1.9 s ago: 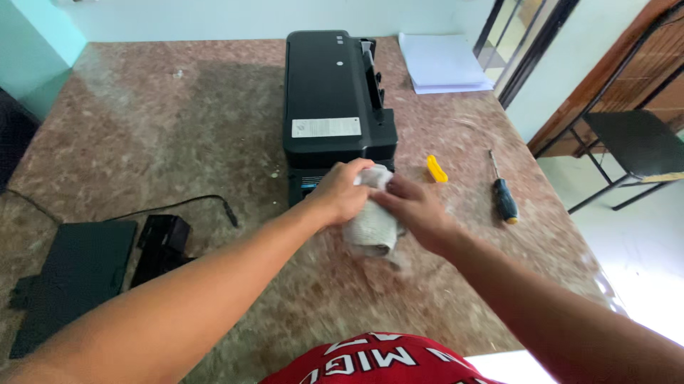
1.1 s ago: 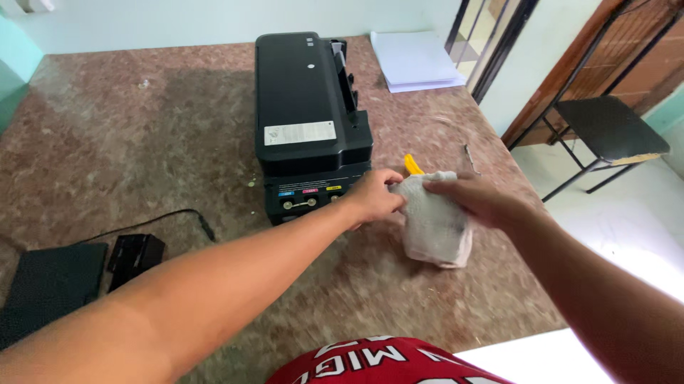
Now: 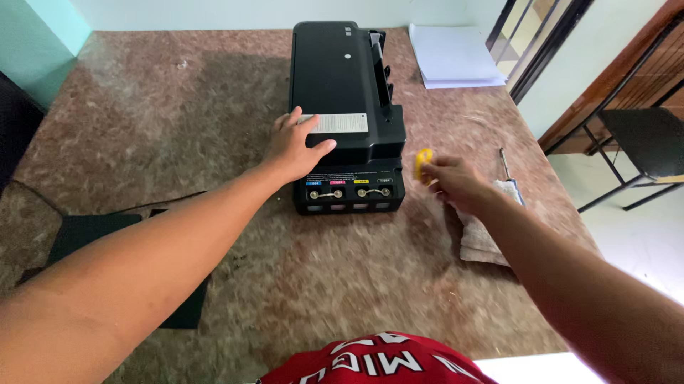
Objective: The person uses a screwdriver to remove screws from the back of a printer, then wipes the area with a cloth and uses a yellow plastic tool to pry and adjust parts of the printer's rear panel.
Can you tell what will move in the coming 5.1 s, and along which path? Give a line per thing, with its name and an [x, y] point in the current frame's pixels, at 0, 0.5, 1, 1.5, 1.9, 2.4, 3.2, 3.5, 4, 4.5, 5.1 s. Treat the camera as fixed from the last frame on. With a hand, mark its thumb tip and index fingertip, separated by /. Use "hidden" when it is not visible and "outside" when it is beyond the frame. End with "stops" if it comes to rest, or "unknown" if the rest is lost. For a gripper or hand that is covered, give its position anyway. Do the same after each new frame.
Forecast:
yellow plastic tool: [424, 165] [402, 169] [409, 158] [399, 163] [405, 170] [401, 168] [397, 155] [384, 158] [354, 167] [390, 163] [326, 162]
left hand: [331, 146]/[315, 117] [331, 144]/[315, 116] [331, 146]/[314, 118] [330, 145]/[313, 117] [331, 144]/[313, 116] [331, 144]/[313, 115] [329, 145]/[311, 117] [327, 148]/[308, 117] [323, 161]/[284, 123] [322, 173]/[302, 189] [321, 175]/[306, 191]
right hand: [422, 168]/[423, 176] [401, 166]/[400, 174] [405, 165]/[403, 172] [408, 166]/[404, 171] [409, 169]/[405, 172] [409, 167]/[406, 173] [408, 155]/[403, 159] [396, 160]/[391, 161] [366, 164]/[364, 169] [401, 165]/[398, 171] [335, 164]/[342, 163]

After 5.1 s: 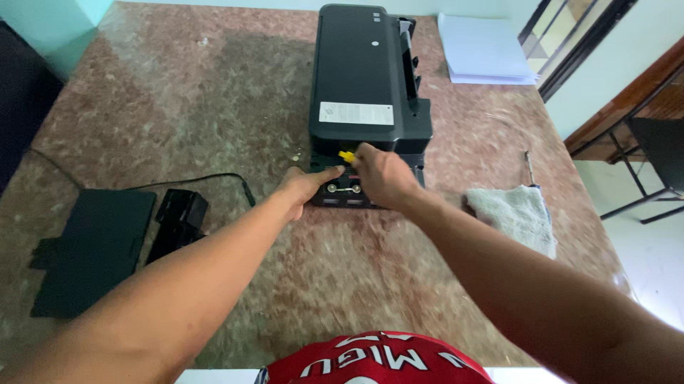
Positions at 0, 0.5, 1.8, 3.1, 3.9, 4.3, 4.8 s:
yellow plastic tool: [348, 158] [375, 158] [398, 159] [374, 161] [383, 170] [387, 166] [371, 163]
left hand: [341, 170]/[322, 185] [340, 169]/[317, 186] [341, 171]/[314, 184] [363, 163]/[356, 142] [368, 179]/[361, 183] [341, 161]/[332, 157] [343, 175]/[323, 181]
right hand: [357, 161]/[363, 159] [383, 157]/[382, 157] [409, 160]/[410, 160] [382, 164]/[383, 165] [378, 176]/[379, 170] [389, 170]/[390, 161] [380, 163]/[374, 155]

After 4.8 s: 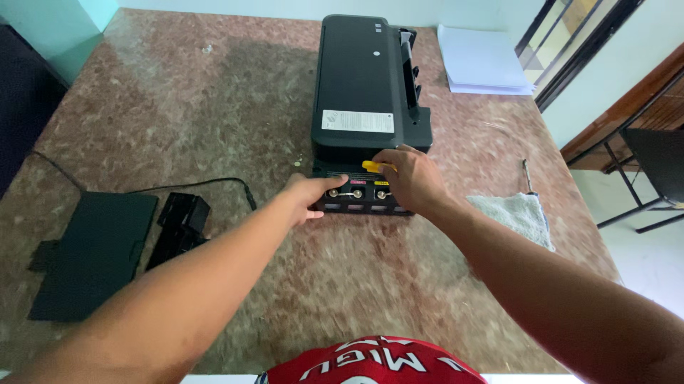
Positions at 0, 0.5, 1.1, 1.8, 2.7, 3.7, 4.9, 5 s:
yellow plastic tool: [373, 166] [377, 166] [323, 160] [338, 163] [396, 165] [426, 156] [407, 165] [397, 168]
left hand: [345, 178]/[325, 183] [335, 175]/[333, 179] [338, 179]/[334, 180] [336, 182]/[334, 181] [336, 180]/[336, 184] [337, 179]/[334, 185] [338, 179]/[336, 188] [340, 180]/[339, 189]
right hand: [382, 166]/[376, 158] [384, 168]/[378, 161] [342, 163]/[330, 156] [359, 176]/[344, 157] [415, 173]/[396, 155] [438, 158]/[430, 152] [419, 163]/[407, 155] [414, 167]/[402, 163]

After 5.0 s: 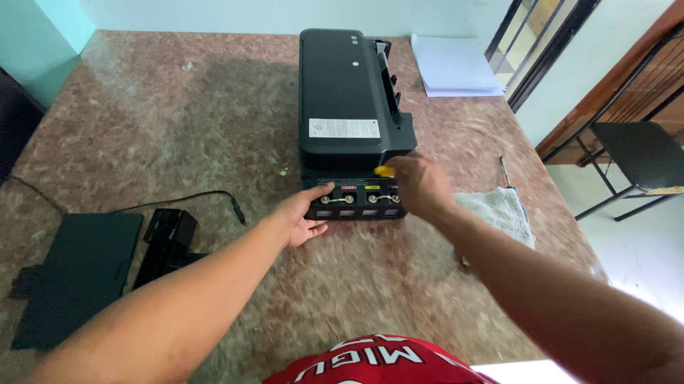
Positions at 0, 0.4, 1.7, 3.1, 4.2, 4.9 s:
yellow plastic tool: [385, 171] [339, 175] [421, 181] [418, 185] [416, 176] [424, 168]
right hand: [400, 169]/[389, 166] [355, 174]/[341, 167] [428, 180]/[424, 186] [425, 184]/[420, 192] [424, 177]/[425, 182] [432, 174]/[435, 173]

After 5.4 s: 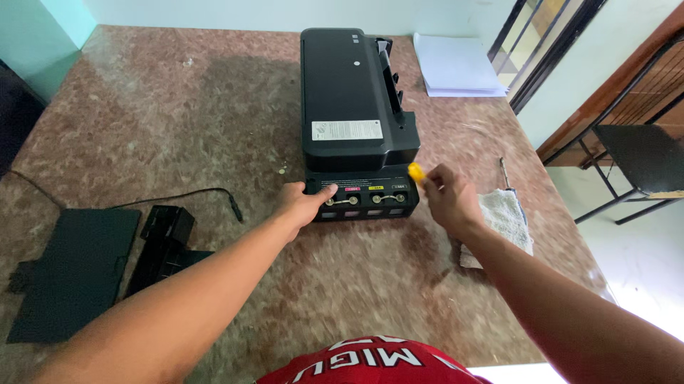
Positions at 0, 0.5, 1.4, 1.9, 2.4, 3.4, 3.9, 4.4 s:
yellow plastic tool: [417, 173] [414, 174] [426, 173] [416, 171] [416, 181] [399, 166] [417, 168] [351, 173]
left hand: [337, 187]/[324, 195] [336, 187]/[325, 196] [338, 186]/[311, 192] [335, 188]/[325, 198] [337, 184]/[303, 184] [336, 189]/[325, 198] [335, 188]/[323, 198] [333, 179]/[317, 183]
right hand: [427, 179]/[429, 179] [428, 180]/[430, 180] [431, 180]/[435, 181] [423, 175]/[428, 178] [421, 184]/[421, 196] [412, 165]/[401, 159] [424, 170]/[417, 162] [362, 176]/[367, 169]

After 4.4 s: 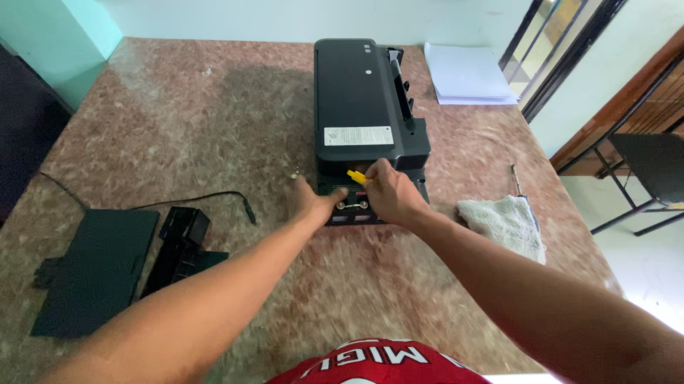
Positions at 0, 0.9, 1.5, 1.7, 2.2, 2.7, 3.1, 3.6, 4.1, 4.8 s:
yellow plastic tool: [358, 177] [336, 184] [322, 192] [322, 187] [317, 187] [319, 192] [317, 194] [322, 196] [319, 185] [314, 185]
left hand: [341, 183]/[325, 187] [339, 169]/[334, 178] [325, 184]/[317, 189] [326, 178]/[319, 182] [318, 176]/[318, 182] [320, 180]/[322, 192] [318, 182]/[320, 193] [324, 186]/[326, 197] [322, 183]/[316, 190] [315, 176]/[316, 184]
right hand: [368, 180]/[374, 174] [363, 180]/[356, 182] [415, 177]/[422, 181] [412, 177]/[417, 182] stops

